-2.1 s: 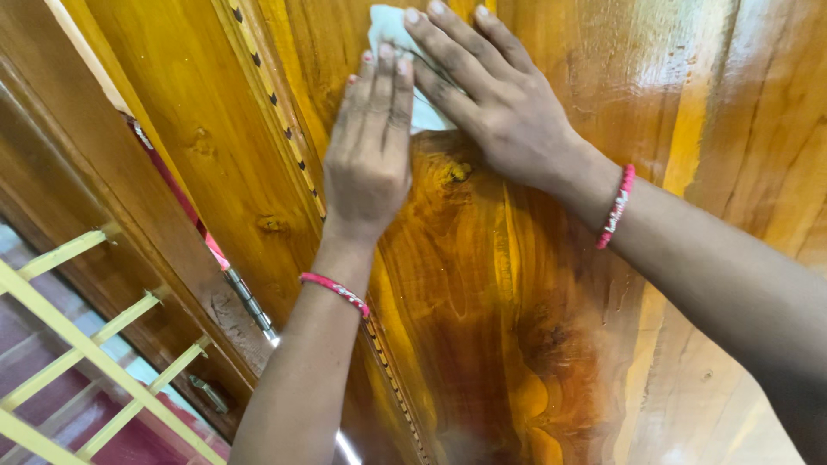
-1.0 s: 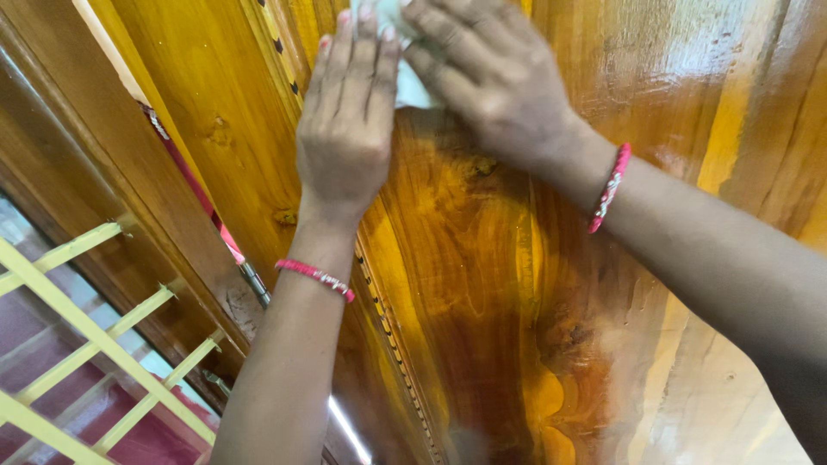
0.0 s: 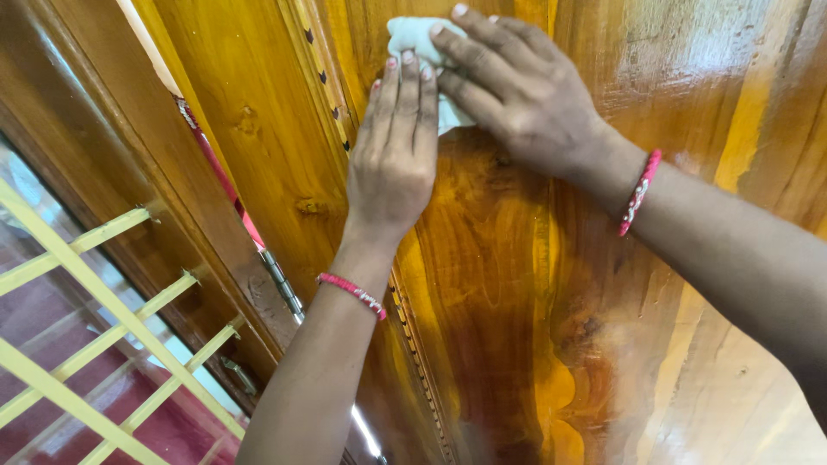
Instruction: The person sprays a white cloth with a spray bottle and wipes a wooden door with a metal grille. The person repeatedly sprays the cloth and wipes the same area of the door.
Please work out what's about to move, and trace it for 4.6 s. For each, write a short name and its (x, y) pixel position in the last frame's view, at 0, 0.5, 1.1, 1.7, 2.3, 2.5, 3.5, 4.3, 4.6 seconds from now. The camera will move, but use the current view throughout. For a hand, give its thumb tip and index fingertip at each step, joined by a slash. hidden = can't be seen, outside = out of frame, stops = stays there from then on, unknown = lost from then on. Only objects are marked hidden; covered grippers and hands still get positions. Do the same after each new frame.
white cloth: (429, 71) (374, 62) (379, 66) (409, 58) (446, 24) (463, 59) outside outside outside
left hand: (421, 113)/(423, 70) (368, 105)/(370, 65) (373, 108)/(376, 63) (398, 101)/(402, 54) (430, 62)/(440, 14) (450, 96)/(456, 50) (483, 36)/outside (506, 43)/outside (552, 39)/outside
right hand: (464, 94)/(450, 72) (415, 100)/(397, 66) (421, 91)/(403, 65) (453, 91)/(428, 56) (488, 50)/(465, 15) (508, 85)/(477, 51) (565, 21)/outside (582, 18)/outside (632, 9)/outside

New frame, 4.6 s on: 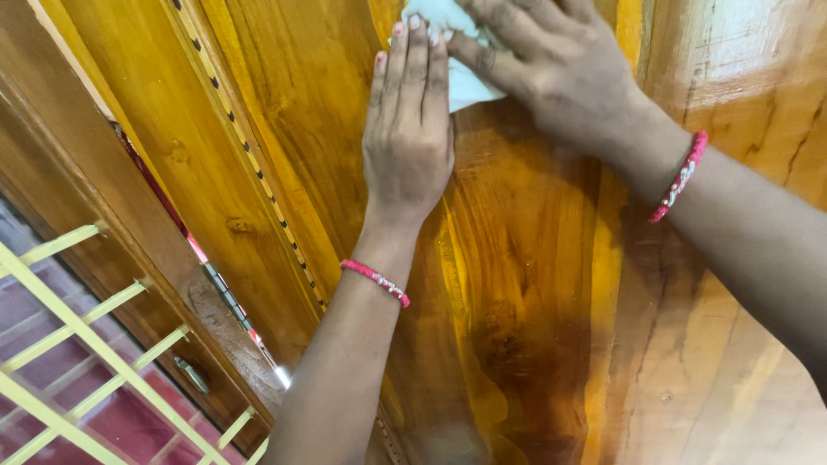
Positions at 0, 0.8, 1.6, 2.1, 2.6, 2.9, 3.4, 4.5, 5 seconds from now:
white cloth: (447, 52) (466, 40) (494, 57) (521, 36) (548, 45) (556, 81) (543, 98) (531, 75) (547, 63)
left hand: (432, 84)/(435, 35) (438, 74)/(443, 14) (476, 92)/(476, 38) (491, 65)/(493, 2) (517, 64)/(532, 8) (519, 106)/(542, 61) (519, 144)/(525, 90) (502, 103)/(514, 50) (516, 88)/(533, 43)
right hand: (486, 62)/(456, 36) (495, 46)/(467, 12) (542, 77)/(513, 37) (576, 49)/(548, 5) unknown

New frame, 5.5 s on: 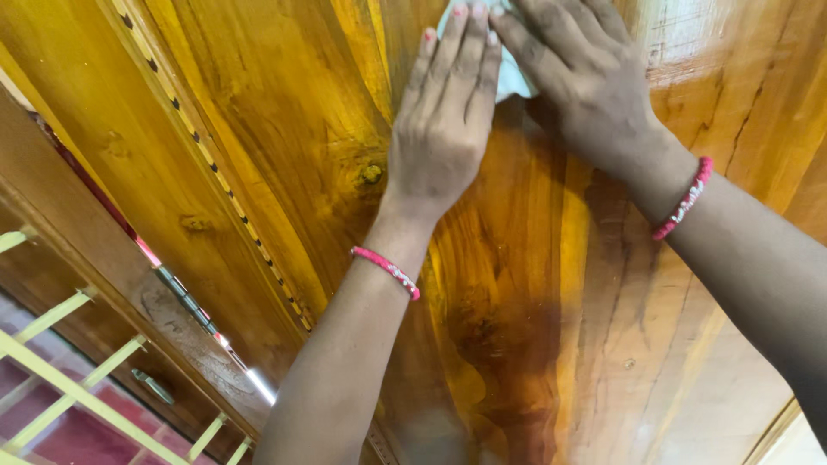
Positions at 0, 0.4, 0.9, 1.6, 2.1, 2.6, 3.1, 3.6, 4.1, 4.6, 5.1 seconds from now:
white cloth: (491, 44) (437, 61) (386, 65) (348, 84) (318, 46) (306, 63) (279, 69) (262, 88) (262, 105) (241, 125) (225, 96)
left hand: (479, 80)/(491, 36) (434, 93)/(444, 60) (389, 98)/(394, 71) (360, 108)/(358, 88) (323, 77)/(324, 40) (290, 85)/(293, 46) (277, 94)/(278, 64) (260, 111)/(264, 87) (263, 130)/(263, 114) (259, 153)/(245, 127) (239, 133)/(215, 78)
right hand: (503, 94)/(501, 16) (460, 103)/(450, 40) (417, 90)/(388, 45) (373, 125)/(353, 69) (333, 93)/(313, 17) unknown

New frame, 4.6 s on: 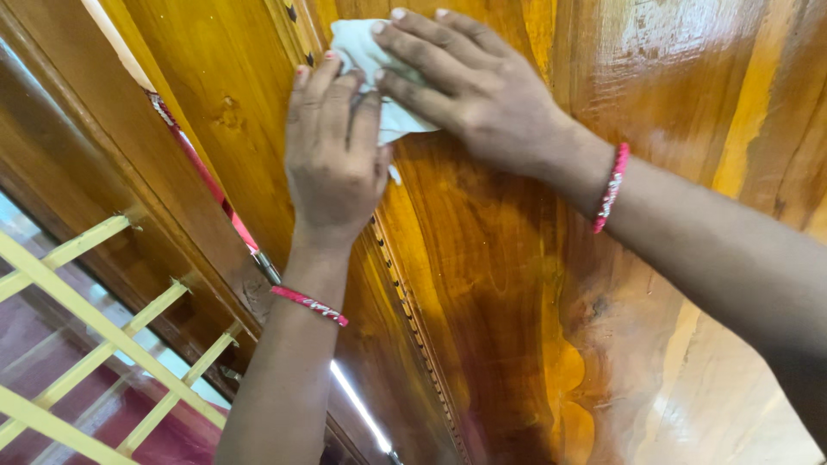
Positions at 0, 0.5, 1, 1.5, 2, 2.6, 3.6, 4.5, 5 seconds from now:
white cloth: (376, 83) (364, 49) (376, 33) (396, 47) (393, 65) (415, 66) (428, 34) (507, 25) (503, 40)
left hand: (384, 117)/(374, 87) (363, 96)/(352, 28) (368, 72)/outside (380, 78)/(372, 35) (384, 109)/(378, 48) (404, 109)/(408, 52) (420, 75)/(414, 7) (478, 60)/outside (487, 77)/(486, 15)
right hand: (424, 95)/(391, 65) (408, 77)/(383, 34) (406, 45)/(369, 2) (428, 62)/(399, 23) (439, 88)/(400, 45) (458, 84)/(425, 52) (482, 62)/(447, 14) (554, 33)/outside (550, 56)/(520, 12)

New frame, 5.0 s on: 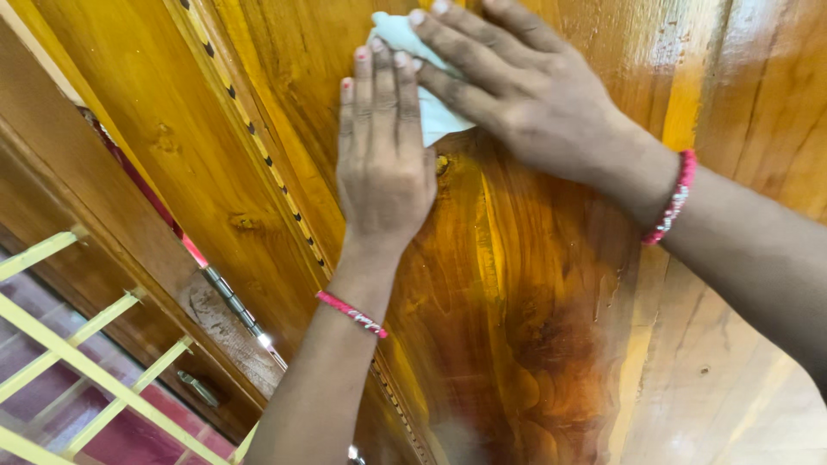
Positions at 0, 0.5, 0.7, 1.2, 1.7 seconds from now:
white cloth: (417, 78) (417, 62) (451, 62) (446, 70) (439, 60)
left hand: (414, 108)/(403, 52) (417, 111)/(403, 43) (437, 109)/(433, 41) (443, 113)/(434, 49) (451, 113)/(431, 47)
right hand: (459, 96)/(421, 55) (460, 91)/(432, 48) (491, 83)/(458, 39) (495, 90)/(455, 46) (492, 84)/(460, 40)

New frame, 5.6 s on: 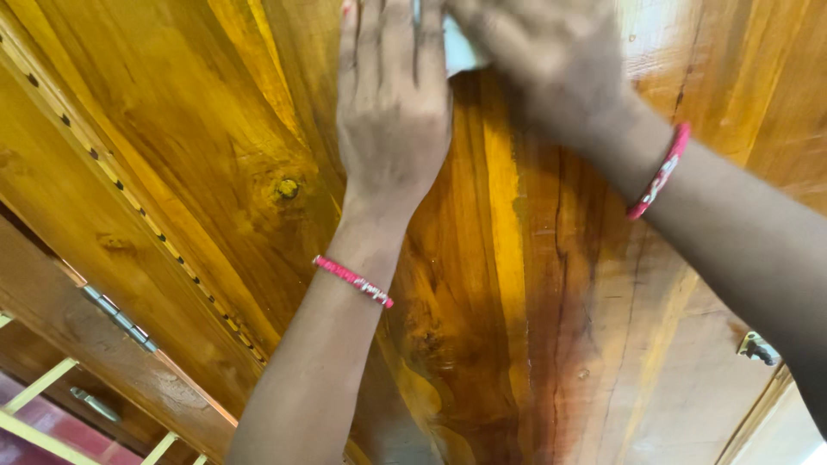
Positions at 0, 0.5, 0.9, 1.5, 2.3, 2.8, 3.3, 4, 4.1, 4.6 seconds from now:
white cloth: (447, 28) (451, 48) (465, 80) (456, 98) (384, 91) (358, 84) (342, 106) (279, 105) (254, 111) (242, 110)
left hand: (430, 56)/outside (444, 85)/(447, 32) (455, 119)/(466, 73) (454, 134)/(458, 93) (389, 124)/(392, 87) (365, 116)/(367, 76) (348, 141)/(347, 101) (293, 132)/(288, 96) (269, 136)/(263, 101) (246, 133)/(238, 89)
right hand: (488, 48)/(458, 12) (489, 69)/(473, 26) (516, 106)/(487, 73) (499, 119)/(477, 87) (434, 117)/(406, 83) (398, 105)/(371, 70) (378, 132)/(353, 97) (296, 144)/(275, 90) (273, 159)/(249, 99) (246, 156)/(222, 93)

